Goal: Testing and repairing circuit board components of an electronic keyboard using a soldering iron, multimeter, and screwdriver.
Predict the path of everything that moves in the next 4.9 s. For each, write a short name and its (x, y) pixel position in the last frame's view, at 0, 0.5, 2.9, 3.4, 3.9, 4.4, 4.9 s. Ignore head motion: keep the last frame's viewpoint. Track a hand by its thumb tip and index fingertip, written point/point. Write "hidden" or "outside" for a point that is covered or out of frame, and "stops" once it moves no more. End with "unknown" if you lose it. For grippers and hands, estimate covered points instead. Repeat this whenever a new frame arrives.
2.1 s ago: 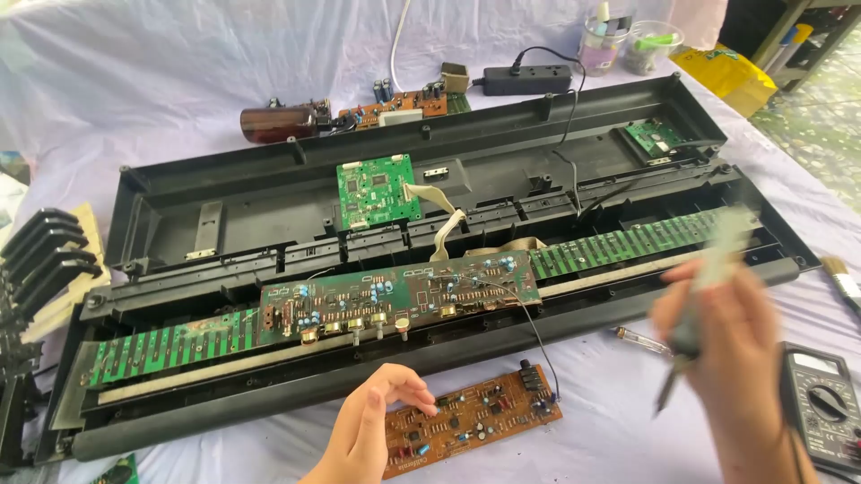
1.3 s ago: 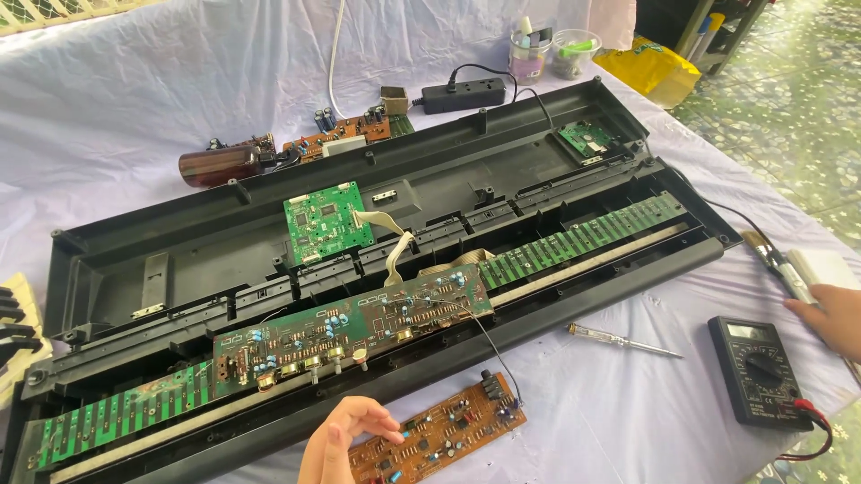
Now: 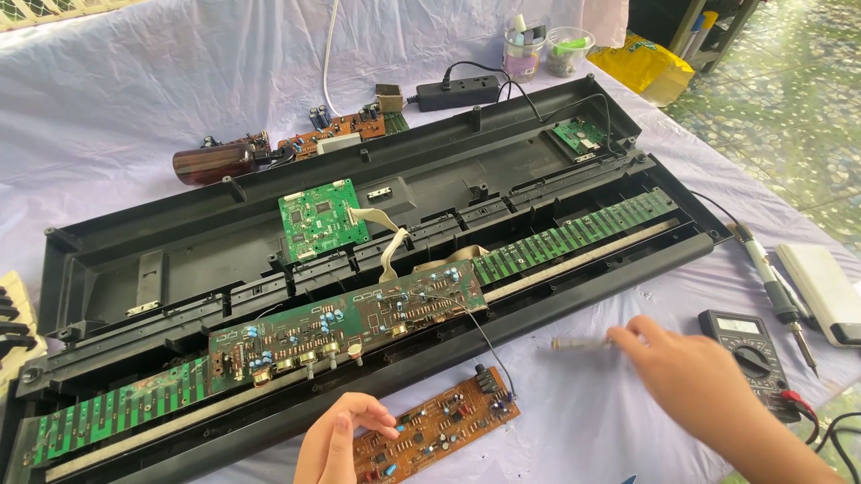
clear-handled tester screwdriver: (596, 344) (620, 344) stops
black digital multimeter: (749, 358) (737, 355) (708, 346) stops
red multimeter probe: hidden hidden hidden hidden outside (715, 468) (472, 466)
left hand: (344, 400)/(387, 421) (348, 400)/(387, 422) (346, 395)/(384, 408) (343, 395)/(382, 406) (344, 402)/(384, 408) (348, 406)/(387, 406) (405, 475)/(417, 450)
right hand: (664, 364)/(623, 342) (700, 350)/(728, 328) unknown

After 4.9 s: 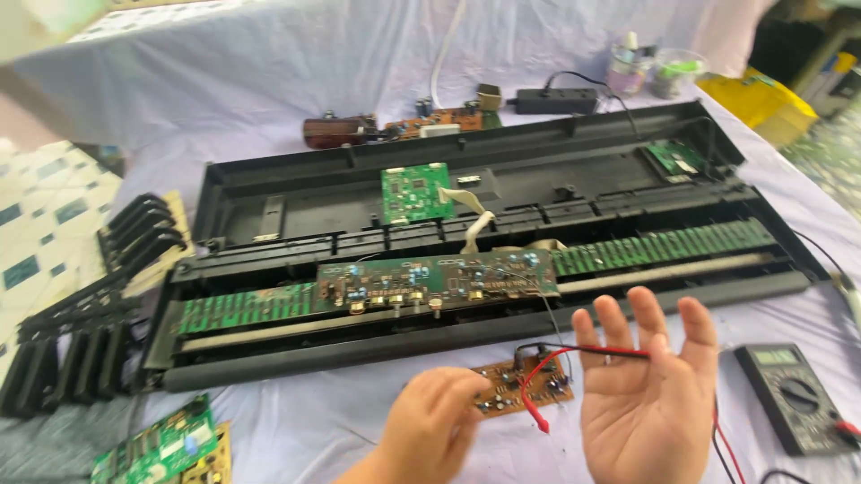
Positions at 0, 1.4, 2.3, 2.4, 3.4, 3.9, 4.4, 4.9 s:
red multimeter probe: (535, 407) hidden (547, 230) (548, 229) (563, 232) stops
black multimeter probe: (518, 360) (472, 415) (488, 243) (489, 240) (483, 221) (496, 245) stops
left hand: (472, 407)/(485, 390) (479, 412)/(509, 394) (484, 251)/(502, 238) (480, 244)/(498, 238) (458, 218)/(459, 221) (485, 244)/(497, 239) (484, 245)/(492, 248) (487, 251)/(500, 254)
right hand: (652, 345)/(687, 309) (483, 393)/(486, 368) (567, 215)/(555, 211) (568, 216)/(556, 211) (588, 217)/(576, 212) (580, 218)/(566, 215) (575, 219)/(562, 216) (572, 218)/(560, 219)

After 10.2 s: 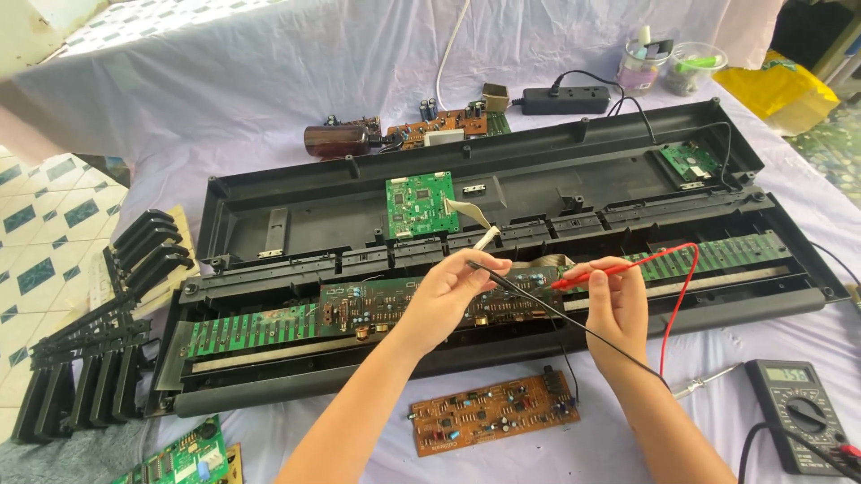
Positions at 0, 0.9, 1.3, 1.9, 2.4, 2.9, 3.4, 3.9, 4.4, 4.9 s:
red multimeter probe: (581, 278) (452, 340) (457, 348) (461, 333) (449, 341) (482, 334) (498, 329) (490, 334) (463, 332) (453, 331)
black multimeter probe: (492, 274) (454, 254) (452, 253) (451, 257) stops
left hand: (484, 269)/(500, 266) (441, 241)/(454, 244) (440, 240)/(457, 236) stops
right hand: (600, 272)/(592, 268) (450, 338)/(456, 336) (455, 336)/(449, 329) (456, 324)/(456, 321) (448, 337)/(444, 320) (451, 325)/(444, 317) (468, 333)/(460, 328) (452, 339)/(449, 325) (449, 321)/(443, 318) (453, 323)/(447, 321)

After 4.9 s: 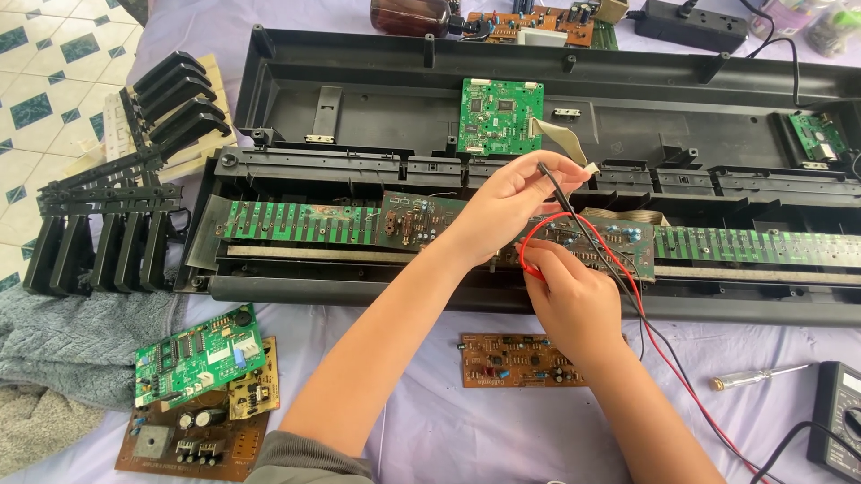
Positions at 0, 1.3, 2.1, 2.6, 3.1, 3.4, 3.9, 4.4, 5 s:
red multimeter probe: (533, 272) (524, 269) (738, 44) (742, 235) (690, 252) (705, 259) (684, 250) (689, 250) (698, 255)
black multimeter probe: (558, 194) (557, 194) (567, 194) (564, 195) (597, 218) (607, 218) (620, 242) (605, 312) (594, 268)
left hand: (558, 170)/(581, 167) (559, 171)/(581, 168) (562, 170)/(587, 171) (562, 170)/(586, 172) (594, 188)/(615, 201) (595, 198)/(620, 208) (622, 246)/(648, 249) (625, 304)/(642, 302) (612, 272)/(629, 270)
right hand: (533, 262)/(528, 259) (525, 265)/(525, 255) (700, 54)/(694, 59) (764, 180)/(711, 198) (673, 253)/(662, 239) (676, 248)/(657, 251) (671, 247)/(665, 250) (683, 238)/(671, 251) (686, 242)/(680, 256)

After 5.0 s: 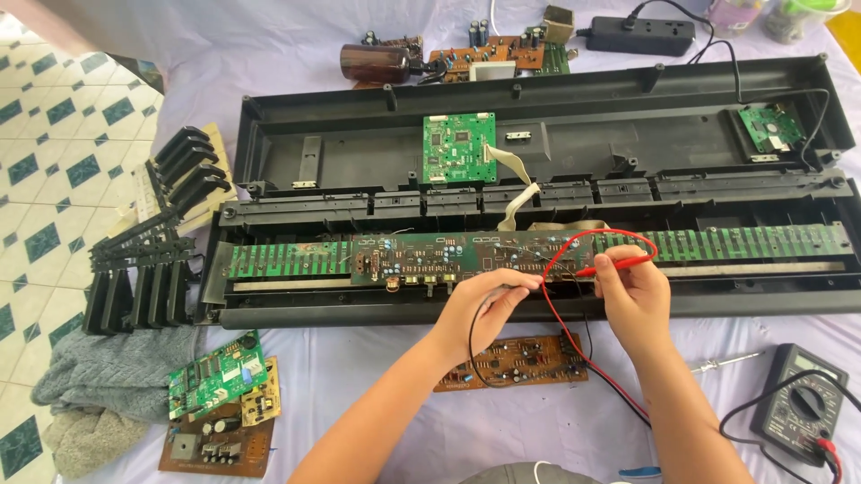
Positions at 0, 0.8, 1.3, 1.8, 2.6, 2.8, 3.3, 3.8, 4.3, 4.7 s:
red multimeter probe: (615, 265) (610, 266) (608, 267) (619, 268) (611, 269) (620, 267) (617, 264) (606, 273) (592, 280) (592, 283)
black multimeter probe: (509, 286) (510, 289) (511, 294) (513, 293) (515, 296) (512, 296) (511, 285) (501, 277) (496, 269) (491, 277)
left hand: (524, 289)/(537, 286) (531, 292)/(544, 284) (534, 294)/(545, 290) (533, 295)/(546, 290) (539, 295)/(552, 288) (534, 291)/(547, 287) (524, 285)/(537, 276) (510, 274)/(525, 266) (497, 267)/(516, 263) (502, 276)/(515, 272)
right hand: (604, 254)/(601, 267) (598, 257)/(594, 268) (596, 257)/(593, 267) (611, 254)/(603, 266) (602, 256)/(597, 268) (615, 255)/(603, 266) (613, 253)/(599, 265) (601, 263)/(591, 272) (579, 272)/(572, 279) (597, 279)/(585, 278)

